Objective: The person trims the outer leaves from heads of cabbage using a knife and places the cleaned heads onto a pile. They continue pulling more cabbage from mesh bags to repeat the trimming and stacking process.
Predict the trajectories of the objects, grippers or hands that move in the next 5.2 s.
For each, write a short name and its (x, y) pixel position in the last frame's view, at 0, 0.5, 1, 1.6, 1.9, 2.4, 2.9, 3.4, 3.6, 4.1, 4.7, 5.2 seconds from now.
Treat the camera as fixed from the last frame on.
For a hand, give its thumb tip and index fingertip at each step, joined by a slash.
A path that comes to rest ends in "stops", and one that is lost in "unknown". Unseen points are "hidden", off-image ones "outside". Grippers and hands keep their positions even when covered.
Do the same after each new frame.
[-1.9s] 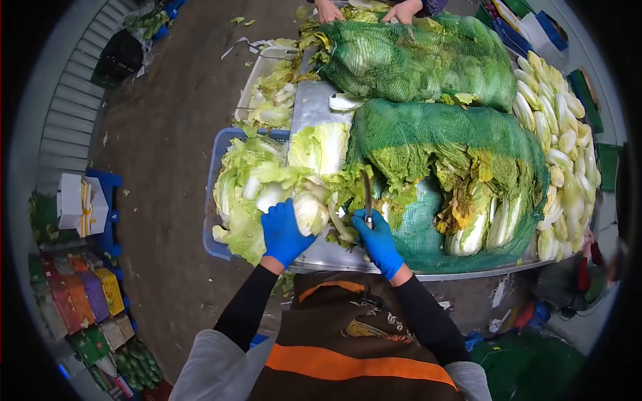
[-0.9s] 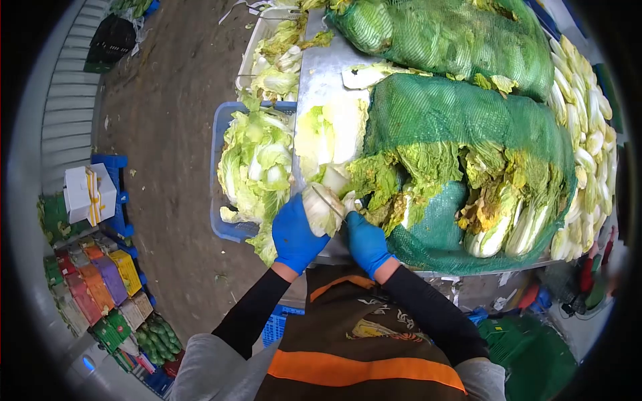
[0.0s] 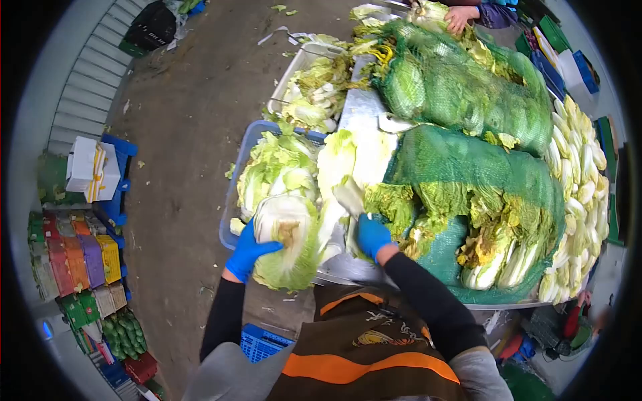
curved knife: (348, 206) (369, 201) (367, 229) (368, 136) (393, 132) (379, 224) (366, 223) (360, 225) (360, 227) (361, 221) (403, 230) (367, 216)
napa cabbage head: (286, 239) (344, 235) (318, 247) (319, 229) (332, 241) (348, 228) (355, 225) (351, 224) (350, 225) (350, 224) (334, 223) (338, 246)
left hand: (284, 246)/(277, 213) (327, 245)/(317, 222) (282, 240)/(283, 227) (305, 258)/(323, 259) (345, 267)/(352, 224) (355, 250)/(338, 204) (366, 242)/(348, 211) (364, 240)/(342, 211) (361, 240)/(340, 207) (363, 241)/(339, 209) (337, 231)/(332, 198) (329, 238)/(320, 218)
right hand: (357, 224)/(360, 221) (351, 237)/(357, 215) (365, 248)/(367, 237) (355, 149)/(357, 155) (371, 145)/(380, 142) (381, 244)/(381, 233) (376, 241)/(380, 242) (378, 244)/(379, 241) (377, 244)/(378, 240) (374, 237)/(374, 229) (388, 250)/(386, 248) (354, 241)/(359, 230)

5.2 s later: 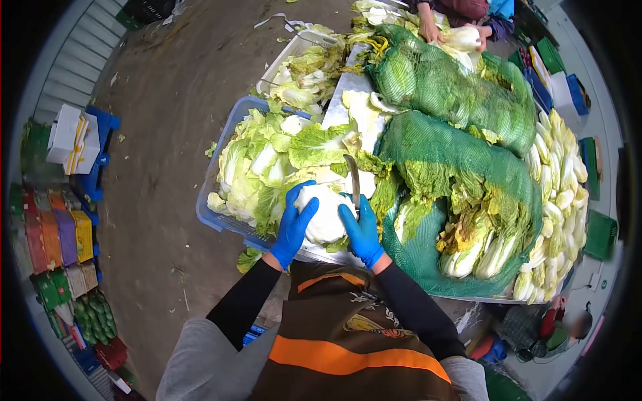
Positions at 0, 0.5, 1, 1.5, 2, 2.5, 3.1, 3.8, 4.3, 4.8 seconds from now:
curved knife: (355, 184) (365, 183) (384, 205) (353, 193) (334, 186) (314, 178) (373, 203) (531, 253) (578, 241) (586, 212)
napa cabbage head: (324, 213) (324, 216) (318, 220) (319, 221) (281, 236) (256, 197) (304, 208) (551, 223) (589, 226) (602, 200)
left hand: (316, 203)/(307, 184) (304, 201)/(302, 188) (316, 201)/(307, 190) (314, 203)/(300, 179) (264, 238)/(267, 219) (241, 219)/(270, 195) (288, 198)/(312, 185) (495, 235)/(492, 226) (530, 225)/(527, 227) (531, 218)/(527, 221)
right hand: (340, 208)/(345, 199) (350, 212)/(352, 199) (363, 217)/(382, 203) (333, 211)/(340, 201) (333, 238)/(338, 208) (293, 180)/(294, 176) (348, 215)/(352, 197) (540, 245)/(534, 236) (587, 235)/(583, 234) (590, 205)/(589, 201)

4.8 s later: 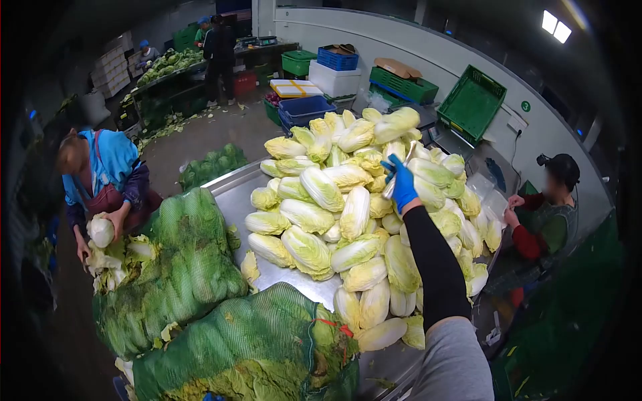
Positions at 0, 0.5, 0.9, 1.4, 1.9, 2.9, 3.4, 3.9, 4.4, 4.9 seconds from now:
curved knife: (396, 175) (350, 264) (297, 376) outside outside outside outside outside outside outside
left hand: outside outside outside (142, 394)/(138, 385) unknown
right hand: (387, 162)/(384, 159) (345, 265)/(335, 262) (287, 378)/(287, 361) outside outside outside outside outside outside unknown

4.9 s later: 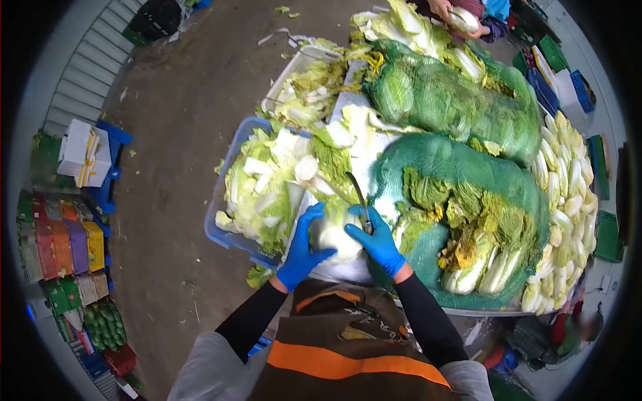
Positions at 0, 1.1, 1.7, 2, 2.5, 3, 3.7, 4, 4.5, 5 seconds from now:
curved knife: (361, 200) (386, 206) (337, 234) (346, 261) (348, 211) (359, 232) (344, 211) (323, 208) (332, 213) (340, 207)
napa cabbage head: (336, 231) (322, 243) (291, 217) (301, 228) (307, 225) (315, 232) (299, 226) (281, 222) (291, 224) (291, 244)
left hand: (339, 248)/(321, 210) (311, 246)/(285, 221) (275, 236)/(277, 211) (273, 236)/(296, 226) (305, 248)/(304, 233) (306, 249)/(311, 235) (280, 235)/(298, 225) (273, 235)/(283, 224) (301, 247)/(283, 225) (262, 243)/(288, 233)
right hand: (347, 229)/(352, 209) (371, 200)/(374, 205) (319, 233)/(321, 221) (321, 232)/(325, 233) (336, 234)/(343, 219) (339, 241)/(341, 231) (318, 237)/(326, 234) (303, 225)/(316, 219) (315, 239)/(324, 232) (322, 216)/(329, 202)

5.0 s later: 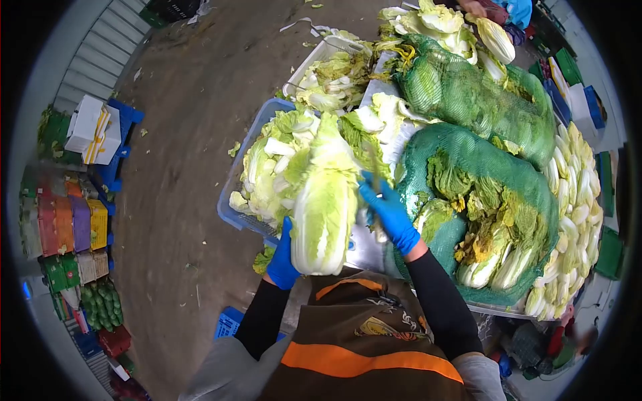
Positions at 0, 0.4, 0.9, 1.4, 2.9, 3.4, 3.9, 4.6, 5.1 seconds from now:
curved knife: (376, 185) (395, 162) (408, 132) (381, 193) (385, 195) (371, 189) (378, 201) (423, 224) (531, 256)
napa cabbage head: (324, 221) (343, 209) (324, 195) (338, 186) (333, 181) (327, 185) (335, 199) (366, 204) (543, 224)
left hand: (295, 217)/(320, 209) (316, 214)/(330, 201) (299, 202)/(333, 195) (321, 197)/(326, 181) (310, 185)/(334, 177) (334, 215)/(315, 191) (319, 209)/(323, 195) (321, 201)/(365, 202) (537, 248)/(533, 213)
right hand: (359, 192)/(363, 181) (376, 171)/(373, 178) (390, 145)/(396, 144) (358, 200)/(363, 199) (371, 193)/(364, 195) (341, 215)/(358, 205) (347, 214)/(356, 210) (410, 219)/(399, 217) (530, 254)/(525, 246)

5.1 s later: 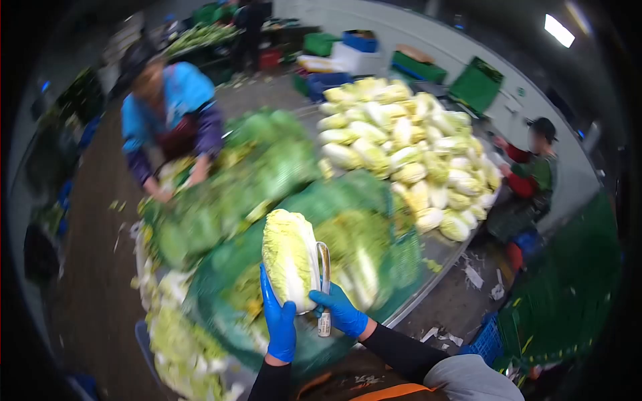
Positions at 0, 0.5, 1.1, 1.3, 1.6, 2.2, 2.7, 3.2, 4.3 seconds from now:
curved knife: (324, 286) (446, 149) (425, 152) (417, 153) (373, 213) (312, 321) (228, 352) (257, 309) (214, 359)
napa cabbage head: (291, 261) (437, 126) hidden hidden hidden hidden hidden hidden hidden
napa cabbage head: hidden hidden hidden hidden hidden (243, 306) (183, 371) (199, 377) (203, 374)
green mesh bag of cabbage: (326, 256) (326, 256) (326, 256) (326, 256) (326, 256) (326, 256) (326, 256) (319, 266) (304, 276)
left hand: (290, 297)/(266, 271) (351, 233)/(349, 231) (316, 264)/(314, 261) (279, 319)/(276, 316) (255, 305)/(237, 310) (237, 306)/(239, 300) (177, 377)/(182, 368) (216, 389)/(186, 370) (218, 375)/(190, 365)
right hand: (313, 291)/(309, 286) (444, 135)/(442, 134) (429, 131)/(422, 131) (417, 161)/(413, 159) (378, 218)/(369, 217) (309, 325)/(306, 321) (230, 363)/(228, 357) (247, 311)/(249, 310) (229, 358)/(227, 355)

